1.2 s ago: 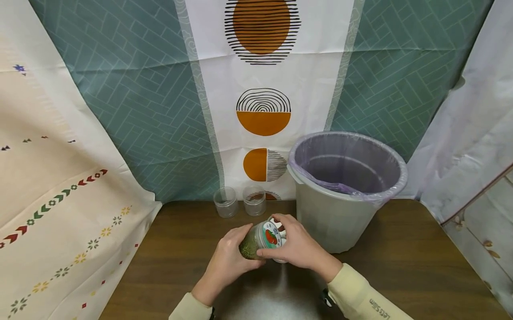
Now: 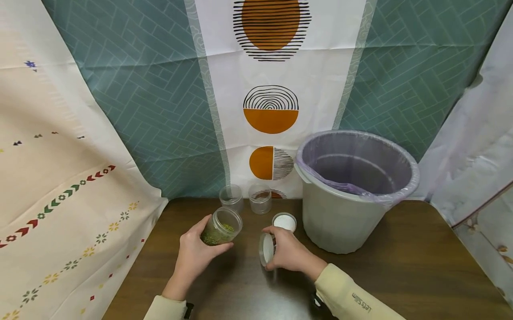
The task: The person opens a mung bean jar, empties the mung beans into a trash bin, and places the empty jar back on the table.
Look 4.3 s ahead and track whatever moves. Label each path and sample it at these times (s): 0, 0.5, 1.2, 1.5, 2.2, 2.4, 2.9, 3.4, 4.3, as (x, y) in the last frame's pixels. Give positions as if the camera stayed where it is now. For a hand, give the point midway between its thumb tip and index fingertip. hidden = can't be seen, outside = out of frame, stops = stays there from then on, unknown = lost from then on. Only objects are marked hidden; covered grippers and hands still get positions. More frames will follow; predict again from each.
clear plastic mung bean jar: (221, 228) (220, 228) (218, 229) (219, 228) (229, 221) (231, 218) (223, 203) (223, 203) (227, 193)
round jar lid with white liner: (266, 249) (251, 252) stops
left hand: (221, 230) (219, 231) (217, 232) (218, 231) (229, 223) (231, 221) (224, 208) (223, 207) (228, 197)
right hand: (261, 249) (248, 251) (251, 256) (252, 254) (281, 225) (289, 221) (347, 167) (406, 152) (412, 168)

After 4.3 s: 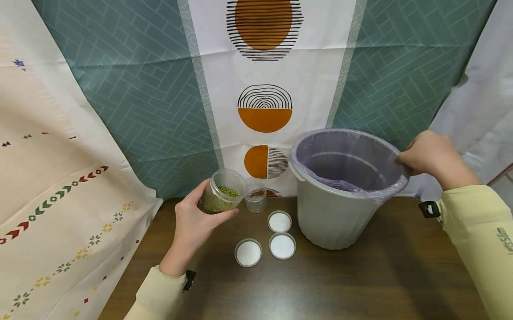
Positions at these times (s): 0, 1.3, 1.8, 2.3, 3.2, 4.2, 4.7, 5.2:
clear plastic mung bean jar: (222, 192) (275, 122) (293, 116) (299, 113) (307, 116) stops
left hand: (223, 195) (270, 123) (289, 115) (295, 110) (302, 112) stops

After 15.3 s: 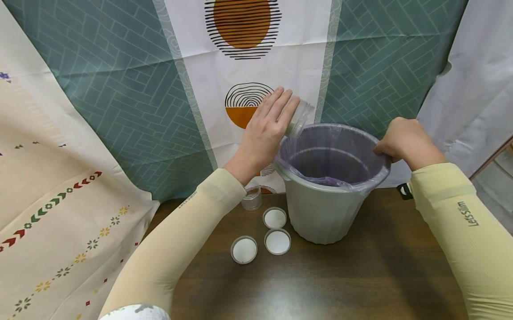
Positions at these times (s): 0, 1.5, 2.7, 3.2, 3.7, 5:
clear plastic mung bean jar: (294, 116) (296, 119) (300, 120) (307, 123) (303, 124) (307, 129)
left hand: (287, 106) (292, 108) (296, 110) (296, 110) (300, 114) (303, 118)

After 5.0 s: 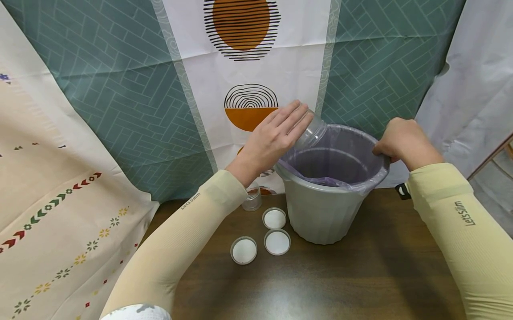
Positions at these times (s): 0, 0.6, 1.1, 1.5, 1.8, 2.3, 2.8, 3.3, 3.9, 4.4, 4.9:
clear plastic mung bean jar: (306, 130) (305, 129) (305, 130) (303, 131) (305, 134) (300, 134) (269, 137) (229, 178) (212, 216) (216, 217) (217, 216)
left hand: (302, 119) (302, 118) (301, 120) (300, 121) (299, 122) (294, 123) (262, 140) (225, 180) (210, 219) (214, 222) (214, 220)

